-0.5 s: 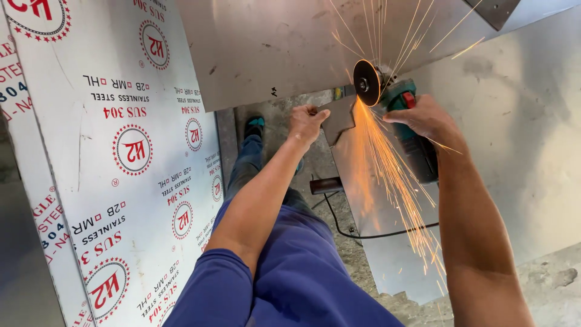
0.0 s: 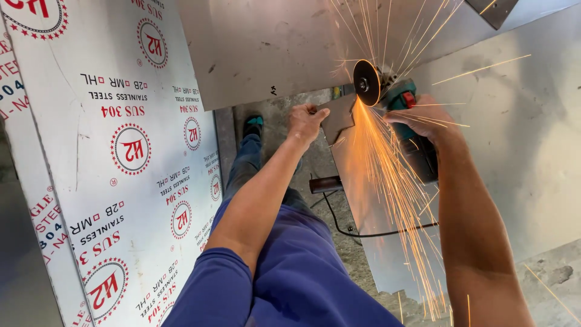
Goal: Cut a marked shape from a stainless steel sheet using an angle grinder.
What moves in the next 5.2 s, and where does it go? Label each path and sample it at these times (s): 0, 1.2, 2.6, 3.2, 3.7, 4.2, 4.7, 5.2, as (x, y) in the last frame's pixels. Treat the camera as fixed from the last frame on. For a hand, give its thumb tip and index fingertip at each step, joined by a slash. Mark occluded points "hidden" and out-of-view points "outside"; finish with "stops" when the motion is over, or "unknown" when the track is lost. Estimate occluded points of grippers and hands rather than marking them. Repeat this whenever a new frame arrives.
teal and black angle grinder: (406, 123) (409, 117) (433, 184) (401, 238) (365, 278) (356, 282) (360, 274) (372, 269)
small jagged steel offcut: (338, 118) (340, 113) (292, 53) (327, 39) (355, 92) (409, 214) outside hidden
left hand: (327, 111)/(319, 114) (330, 106)/(322, 111) (274, 52)/(274, 62) (320, 32)/(315, 43) (332, 73)/(324, 80) (389, 191)/(383, 196) (472, 153)/(448, 153) (337, 175)/(326, 171)
right hand: (386, 121)/(400, 120) (391, 115)/(402, 115) (433, 177)/(430, 173) (404, 230)/(405, 226) (372, 270)/(370, 268) (364, 272)/(357, 272) (367, 266)/(359, 265) (377, 261)/(377, 259)

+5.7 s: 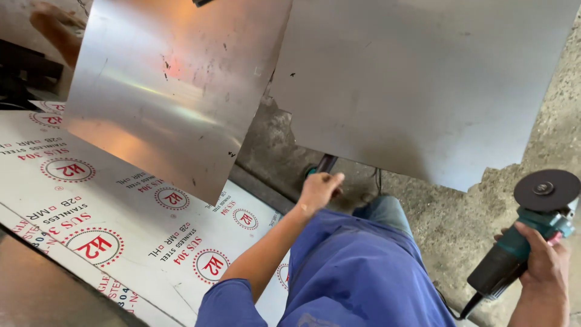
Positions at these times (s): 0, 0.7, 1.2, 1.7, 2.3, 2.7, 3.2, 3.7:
teal and black angle grinder: (524, 236) (437, 226) (390, 228) (343, 133) (266, 72) (231, 38) outside outside
left hand: (340, 175)/(339, 185) (285, 158)/(280, 166) (260, 77)/(252, 77) (317, 180)/(315, 158) (278, 122)/(260, 119) (257, 84)/(234, 86) (262, 24)/(233, 29) (256, 17)/(223, 23)
right hand: (520, 227)/(527, 220) (437, 221)/(439, 211) (393, 221)/(389, 212) (352, 142)/(347, 134) (395, 163)/(382, 155) (435, 198)/(424, 196) (425, 236)/(420, 239) (416, 215)/(412, 220)

